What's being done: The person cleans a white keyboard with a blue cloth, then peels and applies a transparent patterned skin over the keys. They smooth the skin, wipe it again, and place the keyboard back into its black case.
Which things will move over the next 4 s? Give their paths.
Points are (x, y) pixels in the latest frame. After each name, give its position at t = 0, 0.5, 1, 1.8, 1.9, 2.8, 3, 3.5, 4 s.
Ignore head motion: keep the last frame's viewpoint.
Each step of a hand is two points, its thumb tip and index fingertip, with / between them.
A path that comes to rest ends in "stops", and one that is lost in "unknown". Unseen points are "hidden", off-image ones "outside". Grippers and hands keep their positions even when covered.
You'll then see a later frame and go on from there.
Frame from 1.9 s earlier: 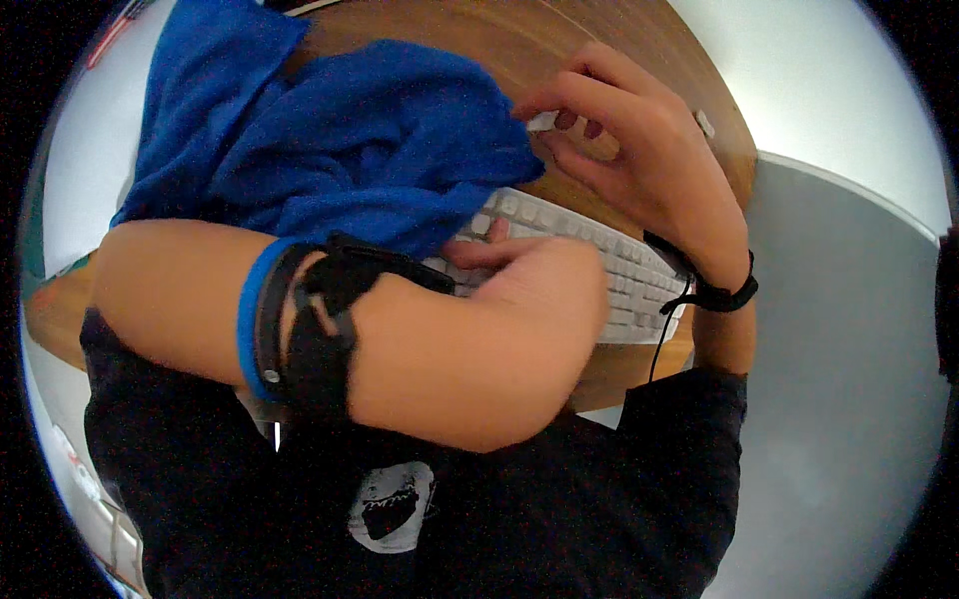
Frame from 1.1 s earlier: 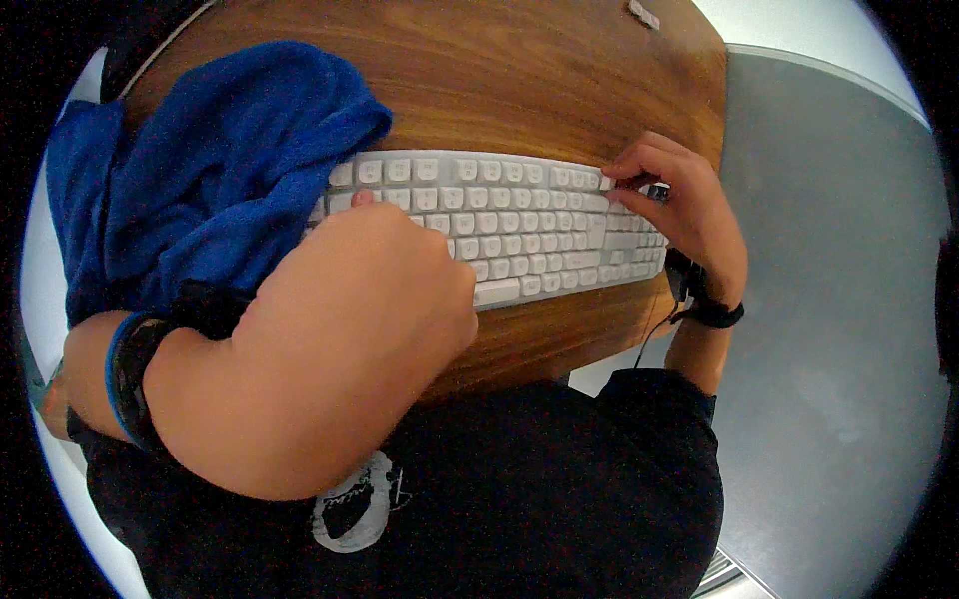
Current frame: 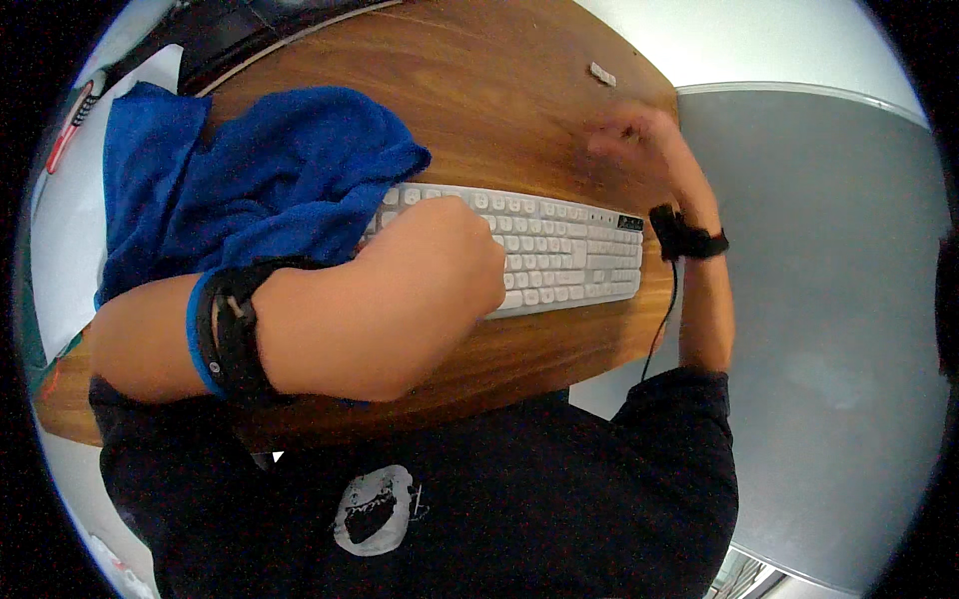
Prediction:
small white keycap: (595, 69) (588, 65) (518, 67) (319, 119) (323, 115) (327, 121) (339, 107) (501, 113) (584, 214)
left hand: (400, 313)/(406, 311) (425, 324)/(430, 310) (420, 326)/(422, 314) (437, 328)/(438, 319) (433, 326)/(433, 318) (422, 326)/(418, 321) (420, 325)/(415, 321) (410, 326)/(399, 328) (390, 329)/(376, 339)
right hand: (600, 145)/(593, 127) (593, 66)/(589, 51) (380, 114)/(342, 102) (366, 119)/(337, 101) (370, 116)/(340, 99) (354, 128)/(342, 101) (367, 121)/(351, 94) (520, 128)/(501, 102) (591, 224)/(594, 208)

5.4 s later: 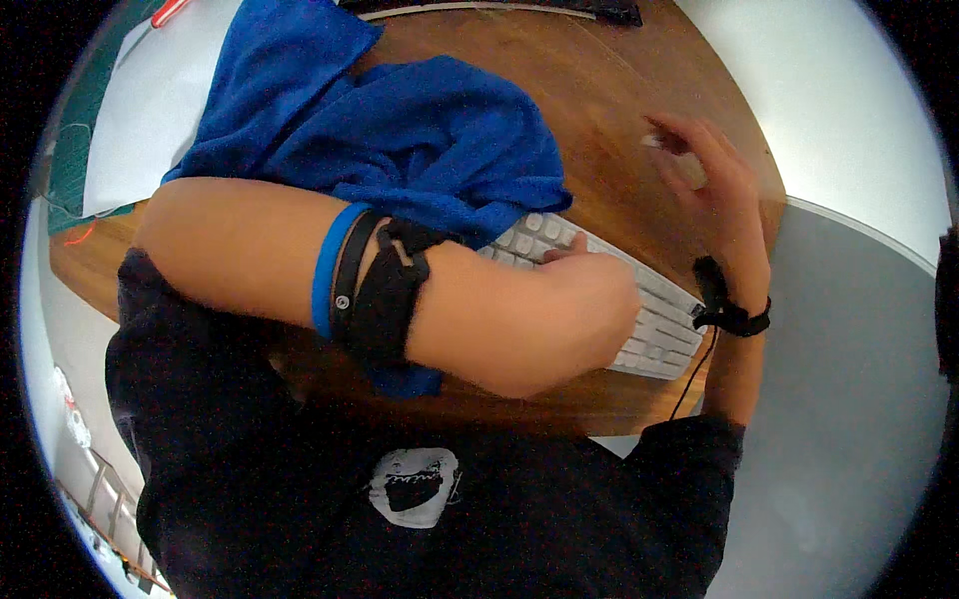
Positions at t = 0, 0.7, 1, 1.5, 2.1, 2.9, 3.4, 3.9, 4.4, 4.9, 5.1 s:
small white keycap: (650, 141) (508, 133) (501, 125) (574, 134) (681, 267) (669, 290) (667, 291) (664, 288) (664, 286) hidden hidden
left hand: (535, 338)/(530, 319) (582, 316)/(585, 309) (578, 316)/(587, 309) (536, 294)/(577, 292) (532, 297)/(553, 277) (521, 295)/(546, 278) (525, 293)/(548, 277) (534, 297)/(551, 279) (544, 298)/(552, 281) (521, 291)/(533, 290) (529, 312)/(535, 306)
right hand: (660, 158)/(656, 123) (527, 142)/(513, 122) (521, 136)/(506, 112) (570, 142)/(564, 118) (683, 279)/(698, 261) (674, 301)/(681, 287) (673, 301)/(678, 290) (676, 293)/(682, 288) (676, 286)/(676, 281) (730, 207)/(735, 190) (740, 172)/(743, 157)

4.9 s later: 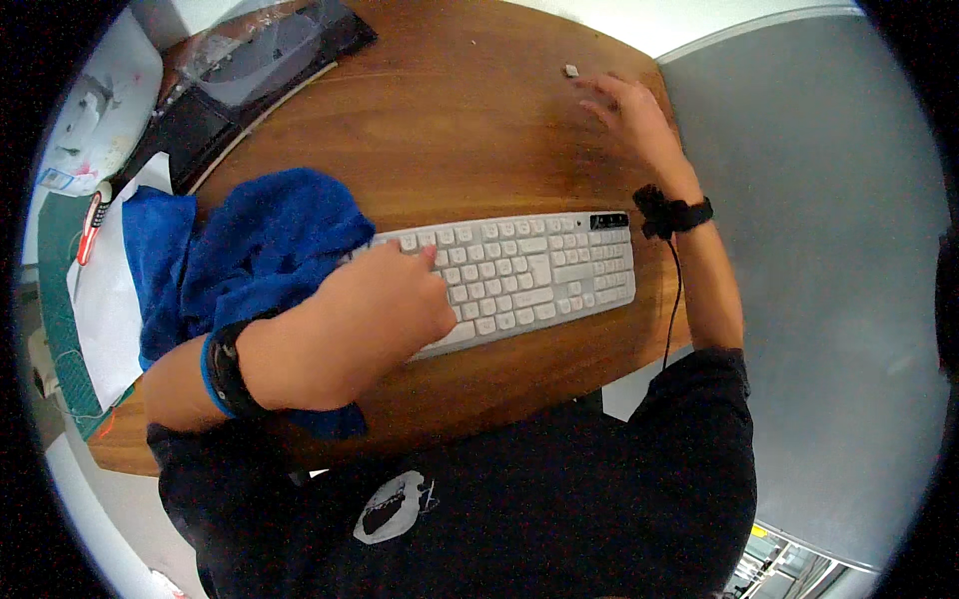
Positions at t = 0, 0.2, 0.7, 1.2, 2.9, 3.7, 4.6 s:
small white keycap: (571, 70) (571, 72) (298, 206) (282, 218) (582, 221) (582, 220) hidden
left hand: (390, 318)/(401, 311) (406, 332)/(411, 325) (411, 345)/(422, 333) (401, 348)/(416, 335) (376, 314)/(409, 292) (386, 315)/(413, 291) (385, 317)/(420, 290)
right hand: (584, 111)/(577, 94) (580, 75)/(573, 60) (324, 195)/(308, 184) (326, 212)/(308, 211) (586, 231)/(589, 218) (570, 240)/(591, 219) (579, 234)/(596, 216)

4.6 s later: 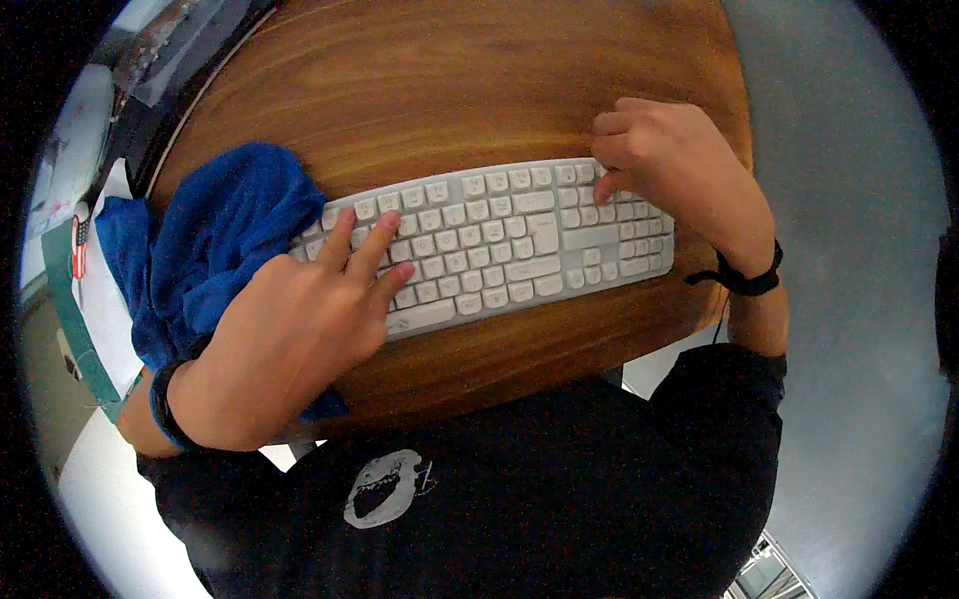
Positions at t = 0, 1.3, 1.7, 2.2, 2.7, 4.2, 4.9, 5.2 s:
white keyboard: (482, 247) (482, 247) (482, 247) (425, 216) (475, 94) (512, 136) stops
blue cloth: (213, 247) (213, 247) (213, 247) (213, 247) (213, 247) (213, 247) (344, 250) (416, 135)
left hand: (351, 299)/(394, 262) (358, 304)/(382, 272) (361, 297)/(391, 263) (307, 286)/(346, 196) (294, 196)/(334, 69) (179, 148)/(232, 76) (114, 326)/(127, 214) (320, 190)/(323, 48)
right hand: (603, 185)/(625, 164) (612, 182)/(621, 175) (623, 181)/(617, 142) (612, 245)/(534, 145) (580, 146)/(560, 42) (295, 290)/(202, 279) (408, 277)/(115, 81) (391, 183)/(374, 55)

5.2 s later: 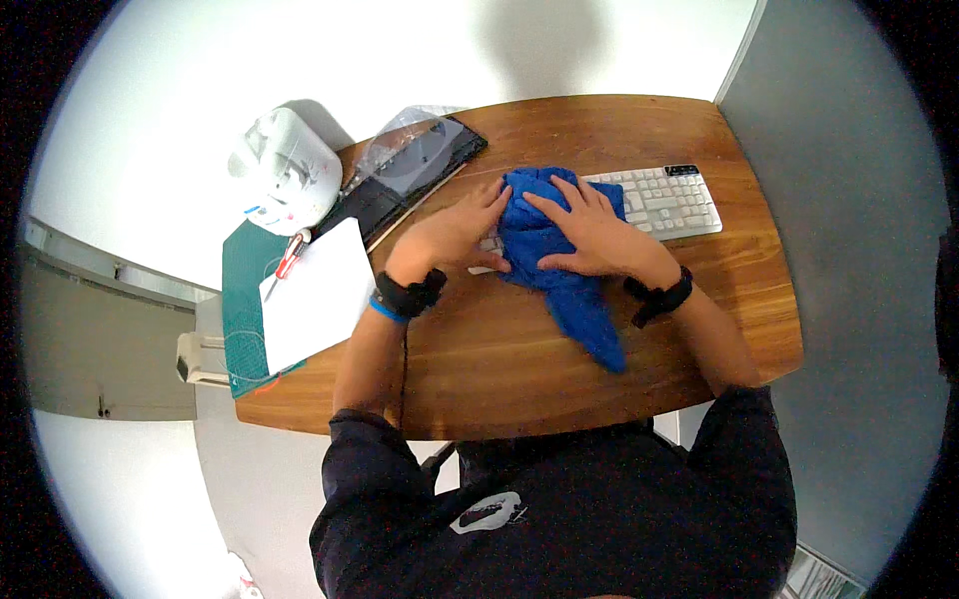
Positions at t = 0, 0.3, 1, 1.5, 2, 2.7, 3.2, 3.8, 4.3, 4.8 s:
blue cloth: (557, 240) (561, 244) (558, 180) (672, 162) (536, 193) (689, 176) (595, 204) (587, 237) (561, 253) (539, 260)
left hand: (500, 269)/(505, 186) (519, 271)/(518, 184) (546, 242)/(539, 179) (520, 246)/(499, 174) (510, 261)/(493, 190) (510, 276)/(493, 197) (481, 286)/(467, 212) (502, 274)/(501, 250) (477, 244)/(472, 242) (474, 253)/(456, 236)
right hand: (545, 263)/(534, 190) (550, 260)/(528, 198) (546, 198)/(524, 154) (671, 147)/(660, 119) (506, 205)/(488, 188) (670, 155)/(652, 133) (583, 196)/(554, 173) (590, 248)/(544, 230) (533, 300)/(520, 295) (526, 310)/(502, 286)

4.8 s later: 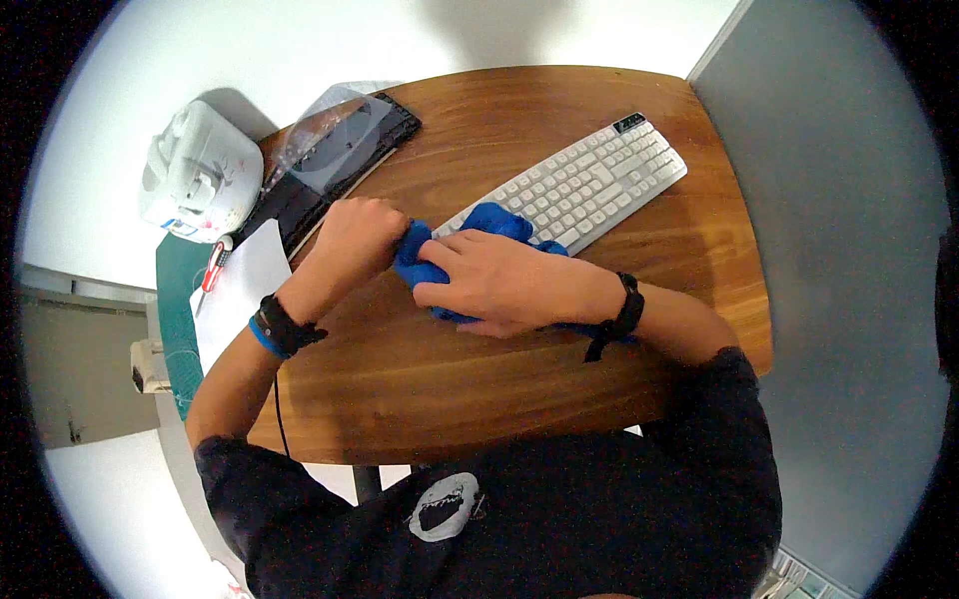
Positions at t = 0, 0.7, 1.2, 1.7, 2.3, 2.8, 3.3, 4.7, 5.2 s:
white keyboard: (557, 204) (560, 204) (567, 171) (547, 172) (536, 184) stops
blue cloth: (477, 258) (638, 122) (670, 109) (587, 157) (479, 197) (627, 145) (503, 210) (469, 203) (445, 226)
left hand: (403, 255)/(383, 237) (474, 303)/(510, 216) (438, 229)/(471, 170) (460, 278)/(469, 201) (465, 273)/(471, 222) (476, 270)/(486, 200) (451, 286)/(466, 215) (417, 275)/(418, 236) (410, 305)/(425, 277)
right hand: (463, 325)/(433, 303) (642, 120)/(620, 78) (677, 88)/(673, 47) (592, 167)/(569, 126) (500, 224)/(461, 195) (657, 140)/(644, 112) (523, 236)/(492, 217) (517, 221)/(472, 177) (451, 274)/(391, 227)

